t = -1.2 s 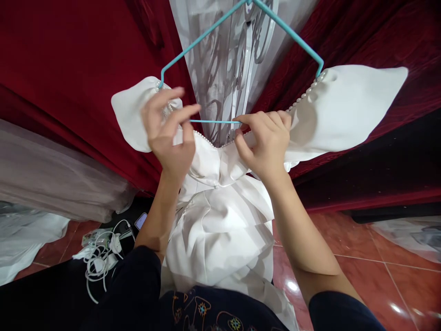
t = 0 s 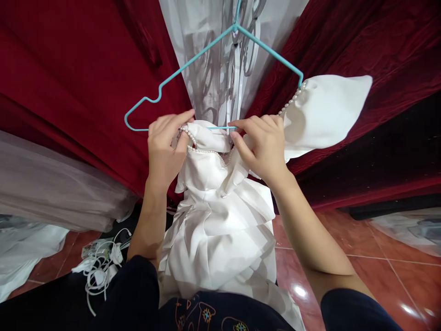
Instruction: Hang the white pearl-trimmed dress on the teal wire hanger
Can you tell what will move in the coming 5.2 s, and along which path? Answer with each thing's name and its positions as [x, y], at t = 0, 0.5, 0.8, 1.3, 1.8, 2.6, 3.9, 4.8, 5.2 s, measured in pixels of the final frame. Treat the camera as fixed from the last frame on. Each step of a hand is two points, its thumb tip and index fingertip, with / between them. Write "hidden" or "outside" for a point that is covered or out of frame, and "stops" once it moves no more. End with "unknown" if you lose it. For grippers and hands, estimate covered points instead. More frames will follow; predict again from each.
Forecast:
teal wire hanger: [224, 128] [226, 125] [228, 124] [233, 127] [232, 127] [240, 127] [236, 124] [224, 126] [222, 127]
left hand: [187, 130]/[196, 121] [186, 134]/[199, 133] [184, 134]/[197, 131] [192, 138]/[201, 129] [131, 114]/[128, 112] [215, 134]/[238, 128] [209, 137]/[231, 126] [127, 107]/[135, 115] [189, 154]/[199, 152]
right hand: [233, 135]/[228, 131] [325, 80]/[320, 66] [319, 118]/[313, 114] [260, 128]/[252, 125] [259, 130]/[252, 128] [262, 139]/[251, 125] [254, 128]/[248, 117] [237, 136]/[233, 127] [234, 138]/[230, 128]

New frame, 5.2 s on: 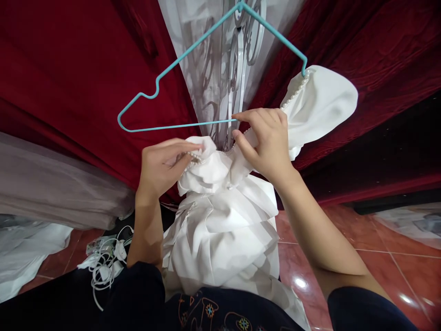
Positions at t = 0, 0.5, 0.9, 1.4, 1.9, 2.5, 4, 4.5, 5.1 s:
teal wire hanger: [223, 121] [228, 117] [228, 118] [232, 119] [233, 120] [236, 123] stops
left hand: [189, 151]/[200, 148] [188, 132]/[202, 127] [183, 131]/[198, 126] [189, 132]/[205, 127] [191, 135]/[205, 128] [120, 77]/[114, 86] [210, 127]/[230, 127] stops
right hand: [236, 132]/[233, 122] [292, 92]/[307, 59] [332, 77]/[324, 60] [332, 132]/[331, 125] [262, 127]/[247, 119] [270, 127]/[252, 122] [373, 79]/[369, 77] [367, 96]/[374, 87] [282, 106]/[274, 96]

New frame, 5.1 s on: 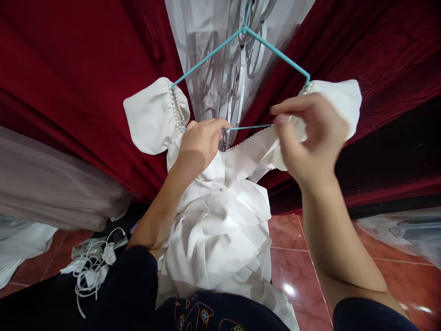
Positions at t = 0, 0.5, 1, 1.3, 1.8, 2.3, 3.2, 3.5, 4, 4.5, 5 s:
teal wire hanger: [237, 128] [225, 127] [222, 128] [227, 126] [229, 125] [235, 127] [237, 130] [239, 129] [242, 126] [239, 128] [238, 129]
left hand: [214, 132]/[229, 133] [156, 96]/[167, 77] [166, 148]/[172, 144] [200, 135]/[214, 122] [197, 136]/[208, 131] [201, 139]/[218, 130] [140, 97]/[127, 107] [162, 57]/[171, 75] [219, 131]/[237, 132] [215, 131]/[231, 132] [217, 133]/[235, 133]
right hand: [280, 116]/[274, 107] [240, 138]/[230, 128] [238, 139]/[226, 127] [242, 140]/[233, 121] [337, 93]/[327, 75] [312, 148]/[301, 142] [269, 134]/[259, 128] [267, 134]/[259, 128] [290, 136]/[289, 121] [360, 81]/[361, 84] [343, 74]/[342, 72]

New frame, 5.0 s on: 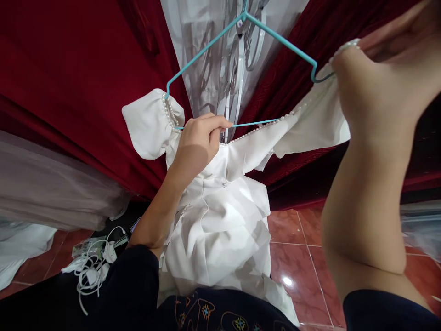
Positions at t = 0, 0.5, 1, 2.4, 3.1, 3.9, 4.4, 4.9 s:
teal wire hanger: [237, 125] [229, 122] [227, 126] [234, 124] [229, 121] [235, 122] [238, 126] [246, 121]
left hand: [215, 130]/[234, 129] [215, 129]/[232, 131] [144, 89]/[154, 80] [210, 139]/[224, 127] [196, 134]/[213, 125] [164, 142]/[153, 147] [168, 61]/[161, 59] [225, 127]/[242, 126]
right hand: [347, 65]/[345, 64] [235, 138]/[230, 126] [242, 135]/[231, 128] [256, 128]/[251, 114] [345, 101]/[344, 91] [261, 130]/[252, 121] [261, 132]/[253, 123] [273, 133]/[267, 117]

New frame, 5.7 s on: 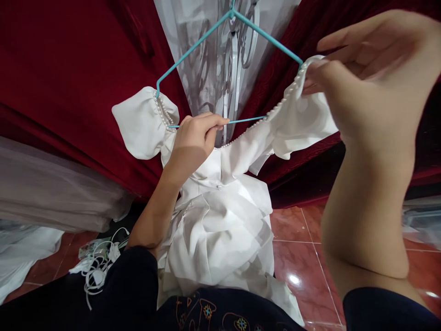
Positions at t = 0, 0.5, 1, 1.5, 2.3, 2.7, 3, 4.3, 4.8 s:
teal wire hanger: [233, 121] [223, 123] [222, 124] [225, 122] [223, 124] [233, 122] [235, 126] [241, 127] [237, 126]
left hand: [214, 128]/[231, 126] [192, 119]/[204, 103] [109, 91]/[108, 101] [200, 131]/[215, 120] [192, 131]/[207, 130] [205, 131]/[220, 127] [208, 140]/[222, 132] [226, 129]/[240, 130] [216, 131]/[233, 132]
right hand: [318, 73]/[316, 53] [238, 137]/[229, 123] [236, 138]/[226, 121] [233, 142]/[224, 123] [359, 77]/[357, 64] [297, 144]/[288, 132] [266, 126]/[248, 122] [258, 135]/[247, 125] [376, 87]/[390, 92]

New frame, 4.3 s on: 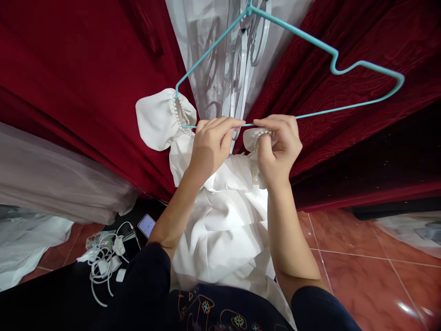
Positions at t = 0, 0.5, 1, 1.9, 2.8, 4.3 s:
teal wire hanger: [247, 125] [242, 124] [239, 125] [229, 128] [229, 125] [235, 126]
left hand: [231, 127]/[245, 129] [220, 129]/[237, 131] [222, 130]/[238, 131] [126, 94]/[136, 90] [206, 133]/[219, 129] [197, 135]/[205, 126]
right hand: [264, 134]/[252, 124] [396, 84]/[412, 89] [374, 69]/[385, 28] [243, 138]/[235, 128] [237, 140]/[232, 125] [258, 127]/[250, 124]

